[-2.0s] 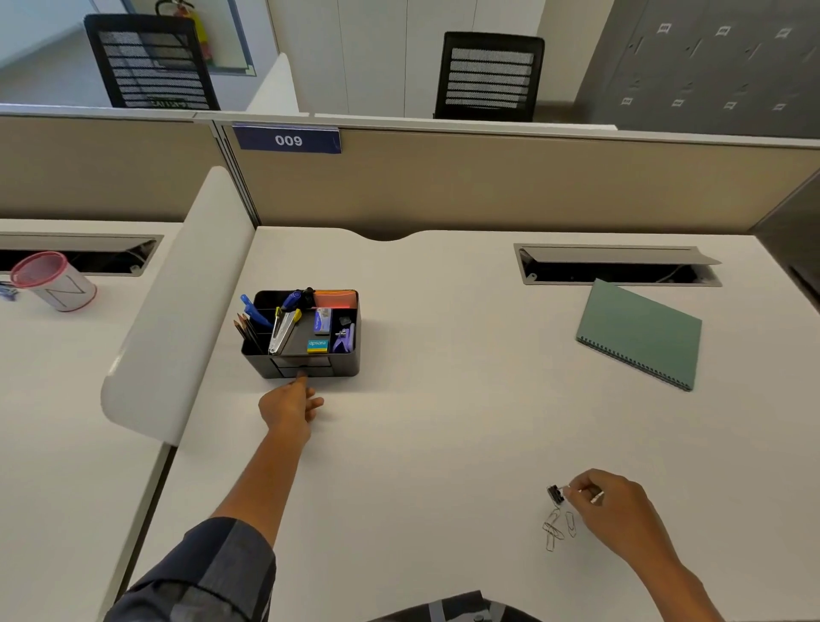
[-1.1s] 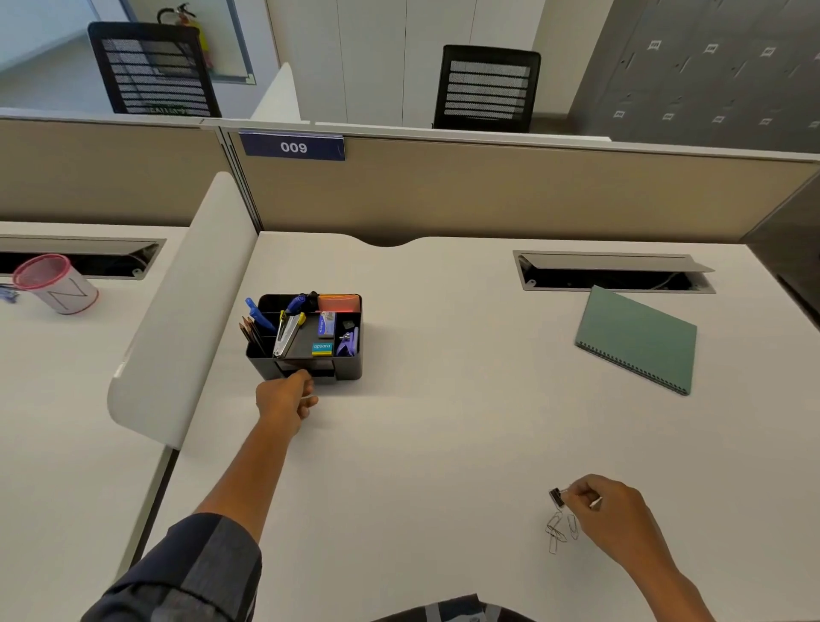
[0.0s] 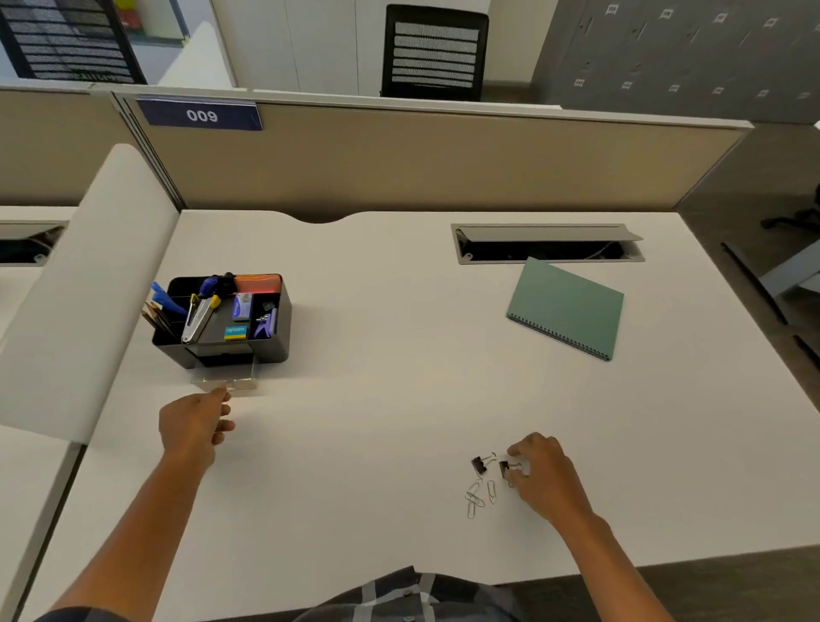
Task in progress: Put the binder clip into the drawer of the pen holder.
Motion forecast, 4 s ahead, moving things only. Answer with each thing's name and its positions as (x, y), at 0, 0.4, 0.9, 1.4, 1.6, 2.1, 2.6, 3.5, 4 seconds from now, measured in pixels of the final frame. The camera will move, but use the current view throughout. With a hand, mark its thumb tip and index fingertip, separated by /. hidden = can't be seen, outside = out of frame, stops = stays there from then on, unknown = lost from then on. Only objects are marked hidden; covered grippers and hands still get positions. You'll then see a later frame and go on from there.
black binder clip: (507, 468) (506, 465) (502, 471) (447, 448) (426, 446) (342, 407) (224, 366) (238, 375) (238, 375)
left hand: (223, 392)/(225, 402) (281, 419)/(288, 428) (366, 447)/(368, 461) (430, 455)/(432, 433) (414, 452)/(416, 442) (335, 412)/(337, 406) (222, 370)/(217, 368) (261, 419)/(264, 407) (277, 424)/(278, 414)
right hand: (508, 474)/(509, 458) (506, 472)/(506, 462) (499, 476)/(512, 476) (448, 457)/(455, 452) (428, 457)/(432, 449) (392, 445)/(392, 392) (464, 444)/(464, 415) (488, 465)/(473, 461) (502, 468)/(485, 458)

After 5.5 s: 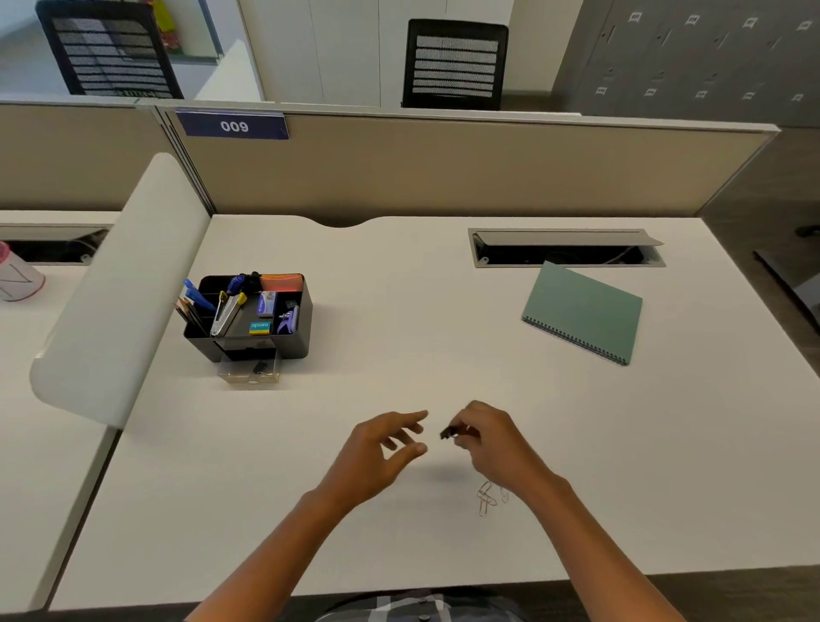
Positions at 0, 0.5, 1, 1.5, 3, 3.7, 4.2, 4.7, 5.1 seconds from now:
black binder clip: (451, 432) (334, 396) (250, 367) hidden hidden hidden hidden hidden hidden
black binder clip: (556, 491) (556, 491) (556, 491) (556, 491) (431, 436) (261, 369) hidden hidden hidden
left hand: (425, 448)/(427, 415) (333, 401)/(336, 391) (243, 365)/(232, 350) (239, 370)/(231, 353) (419, 429)/(422, 421) (252, 364)/(244, 370) (234, 352)/(230, 359) (264, 388)/(265, 382) (287, 390)/(289, 381)
right hand: (461, 441)/(450, 438) (401, 429)/(401, 378) (468, 438)/(472, 403) (570, 498)/(568, 478) (423, 443)/(421, 415) (444, 449)/(447, 429) (526, 463)/(531, 452) (538, 492)/(537, 469) (538, 494)/(542, 491)

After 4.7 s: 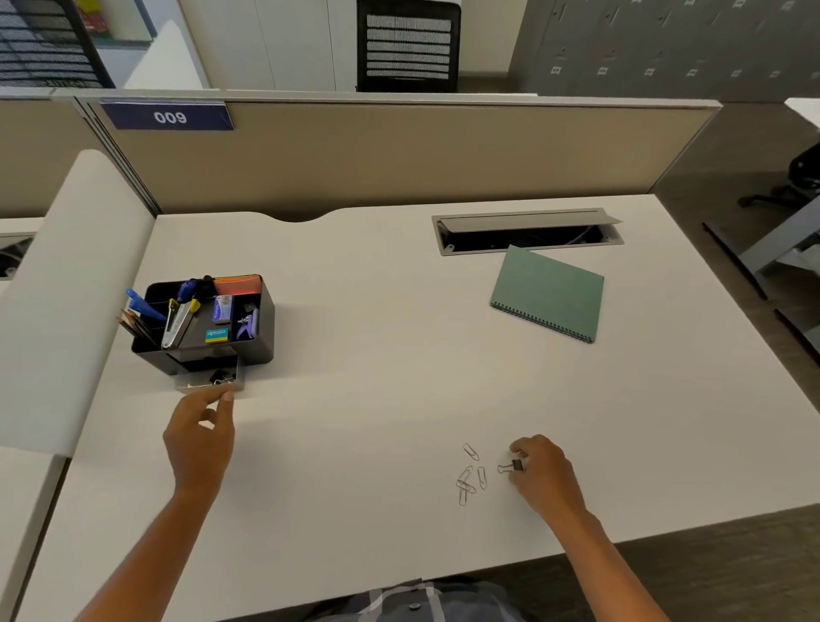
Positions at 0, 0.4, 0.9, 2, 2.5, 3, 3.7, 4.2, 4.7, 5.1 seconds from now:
black binder clip: (516, 464) (517, 471) (416, 428) (215, 375) hidden hidden hidden hidden hidden hidden
left hand: (227, 399)/(227, 393) (251, 399)/(253, 390) (387, 428)/(388, 416) (201, 367)/(202, 371) (199, 389)/(209, 391) (207, 370)/(209, 365) (204, 368)/(214, 363) (210, 359)/(214, 355) (225, 386)/(217, 366) (220, 403)/(215, 379)
right hand: (516, 475)/(513, 453) (516, 477)/(519, 475) (422, 430)/(422, 423) (466, 438)/(464, 428) (471, 442)/(470, 436) (468, 445)/(468, 439) (465, 441)/(464, 437) (466, 446)/(465, 440) (471, 443)/(471, 439) (478, 441)/(477, 437)

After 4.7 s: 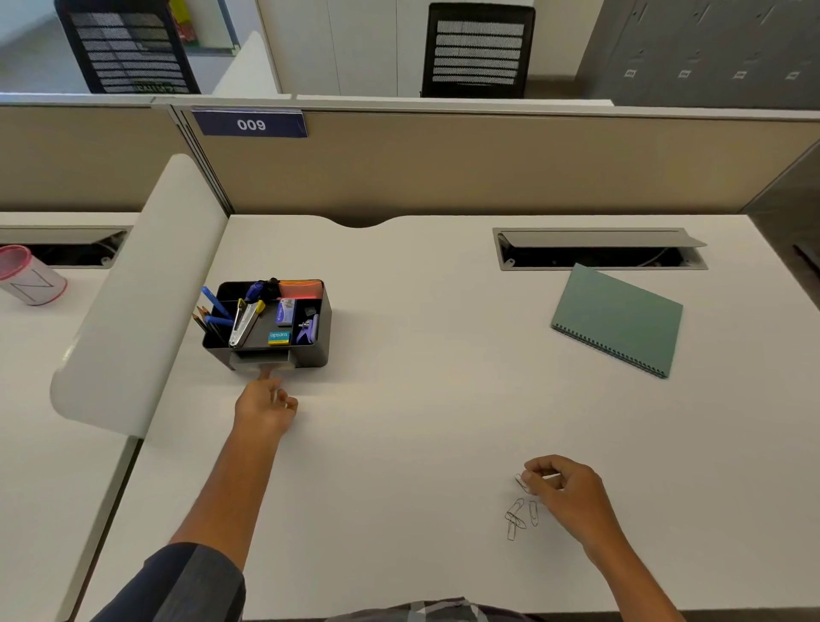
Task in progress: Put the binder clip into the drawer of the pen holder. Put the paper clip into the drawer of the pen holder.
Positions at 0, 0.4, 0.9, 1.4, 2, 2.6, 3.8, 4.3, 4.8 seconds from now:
silver paper clip: (521, 485) (521, 485) (521, 485) (516, 483) (421, 449) (260, 353) hidden hidden hidden
silver paper clip: (533, 510) (533, 510) (533, 510) hidden hidden hidden (530, 510) (467, 462) (431, 453)
left hand: (281, 387)/(276, 367) (277, 404)/(273, 379) (279, 403)/(279, 385) (316, 415)/(320, 403) (418, 447)/(415, 447) (254, 351)/(248, 354) (313, 396)/(315, 393) (434, 461)/(434, 444) (424, 451)/(421, 453)
right hand: (526, 477)/(527, 474) (533, 476)/(534, 472) (528, 493)/(538, 499) (523, 482)/(529, 484) (433, 451)/(430, 452) (483, 457)/(480, 446) (540, 521)/(546, 529) (479, 465)/(478, 465) (442, 456)/(437, 451)

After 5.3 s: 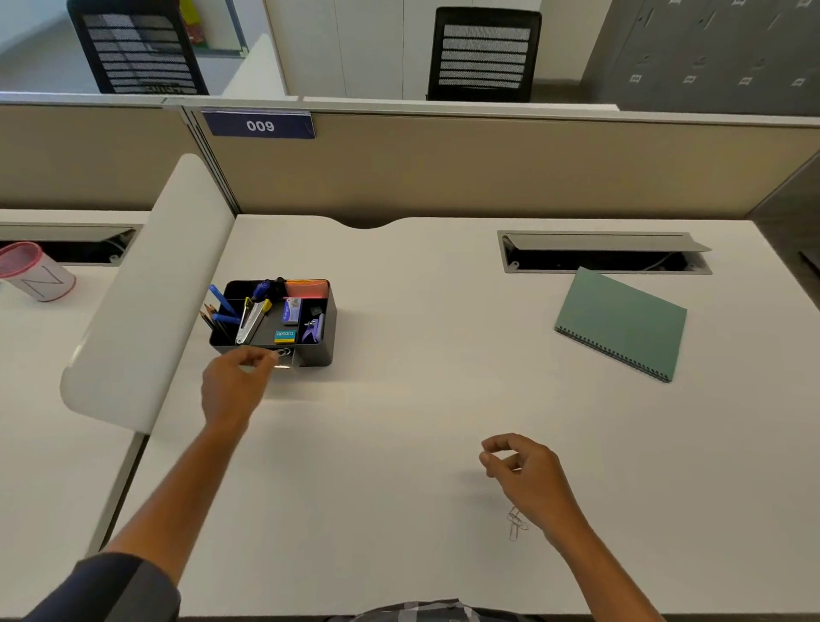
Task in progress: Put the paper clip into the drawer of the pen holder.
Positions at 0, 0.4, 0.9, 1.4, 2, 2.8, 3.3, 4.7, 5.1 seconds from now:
silver paper clip: hidden hidden hidden (515, 519) (470, 452) (369, 407) (278, 354) hidden hidden
silver paper clip: hidden hidden hidden hidden (467, 465) (443, 456) (455, 461) (280, 365) (271, 357)
left hand: (274, 353)/(271, 357) (261, 354)/(259, 354) (306, 397)/(306, 395) (333, 408)/(336, 404) (462, 468)/(462, 455) (363, 408)/(365, 413) (274, 351)/(272, 356) (270, 366)/(269, 369) (261, 357)/(257, 359)
right hand: (484, 455)/(484, 448) (525, 475)/(526, 478) (514, 520)/(526, 522) (519, 512)/(525, 524) (475, 455)/(473, 442) (452, 451)/(449, 445) (464, 458)/(462, 452) (469, 447)/(471, 438) (532, 477)/(532, 479)

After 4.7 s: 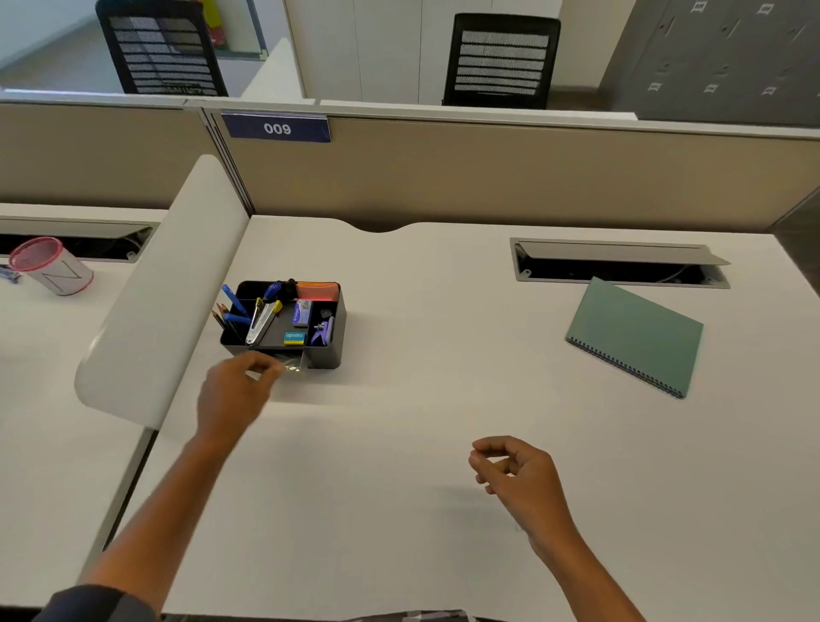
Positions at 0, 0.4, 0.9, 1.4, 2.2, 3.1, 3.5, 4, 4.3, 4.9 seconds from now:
silver paper clip: (523, 525) (523, 525) (521, 524) (484, 505) (413, 470) hidden hidden hidden hidden hidden
left hand: (279, 368)/(277, 370) (270, 358)/(266, 360) (260, 351)/(259, 352) (359, 433)/(360, 428) (404, 469)/(402, 468) (254, 371)/(250, 359) (278, 387)/(264, 381) (290, 376)/(273, 356) (288, 376)/(270, 356) (345, 390)/(346, 378)
right hand: (475, 458)/(477, 448) (538, 490)/(538, 493) (528, 524)/(527, 521) (527, 519)/(525, 523) (424, 488)/(419, 473) (457, 484)/(454, 469) (454, 483)/(451, 472) (460, 482)/(457, 474) (467, 483)/(464, 474) (530, 482)/(529, 469)

